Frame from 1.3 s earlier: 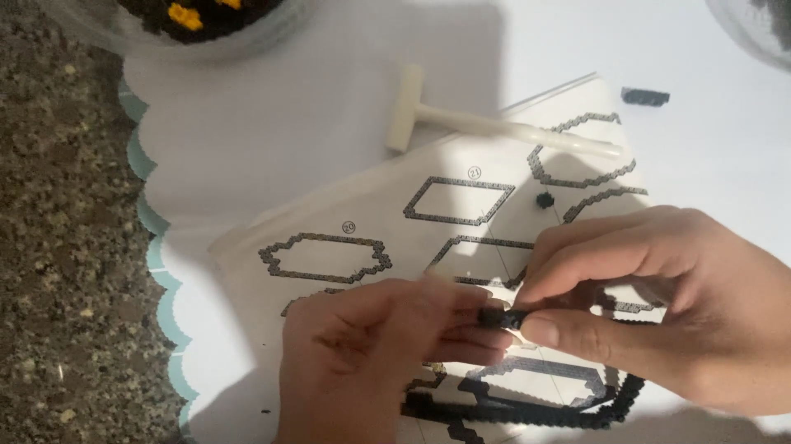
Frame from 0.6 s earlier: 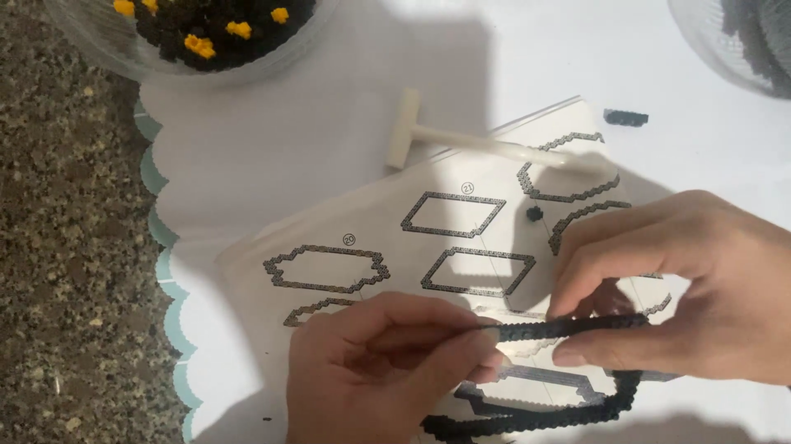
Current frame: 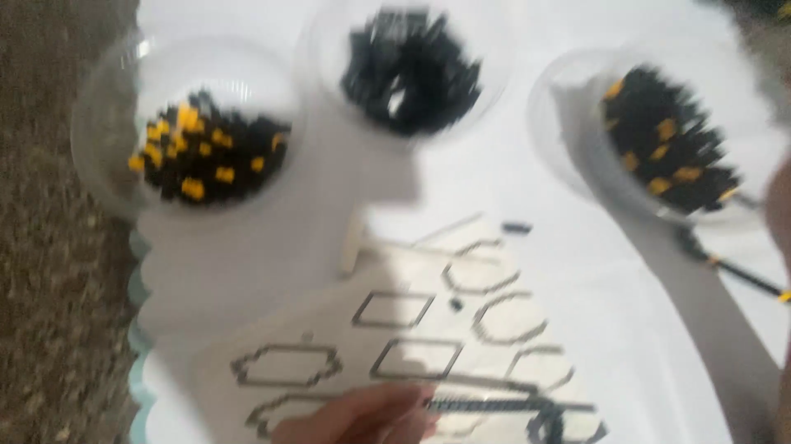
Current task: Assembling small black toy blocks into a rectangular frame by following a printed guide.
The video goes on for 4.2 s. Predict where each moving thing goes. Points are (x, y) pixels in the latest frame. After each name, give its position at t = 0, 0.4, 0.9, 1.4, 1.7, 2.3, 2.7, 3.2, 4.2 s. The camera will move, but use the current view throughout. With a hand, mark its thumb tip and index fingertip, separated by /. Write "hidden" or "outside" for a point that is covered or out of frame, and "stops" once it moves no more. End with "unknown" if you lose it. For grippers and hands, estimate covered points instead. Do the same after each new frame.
black toy block frame: (507, 422) (507, 422) (507, 422) (507, 422) (507, 422) (507, 422) (507, 422) (466, 413) (472, 423)
long black toy brick: (517, 228) (517, 228) (518, 238) (428, 431) hidden hidden hidden hidden (421, 375)

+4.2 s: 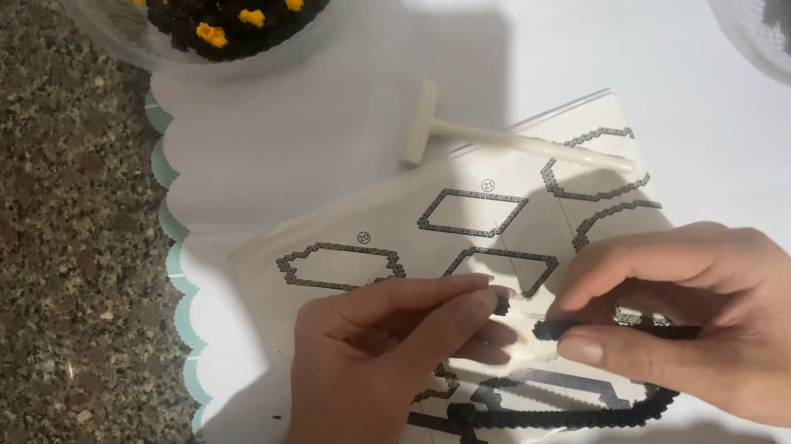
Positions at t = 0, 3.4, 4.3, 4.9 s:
black toy block frame: (581, 374) (575, 383) (551, 331) (531, 305)
long black toy brick: (499, 305) (519, 333) hidden hidden
small white plastic mallet: (509, 142) (509, 142) (535, 136) (627, 241)
left hand: (483, 303)/(492, 282) (501, 333)/(517, 315) (465, 358)/(398, 219) outside/(480, 361)
right hand: (563, 344)/(552, 321) (543, 340)/(537, 340) (615, 160)/(627, 139) (691, 138)/(714, 233)

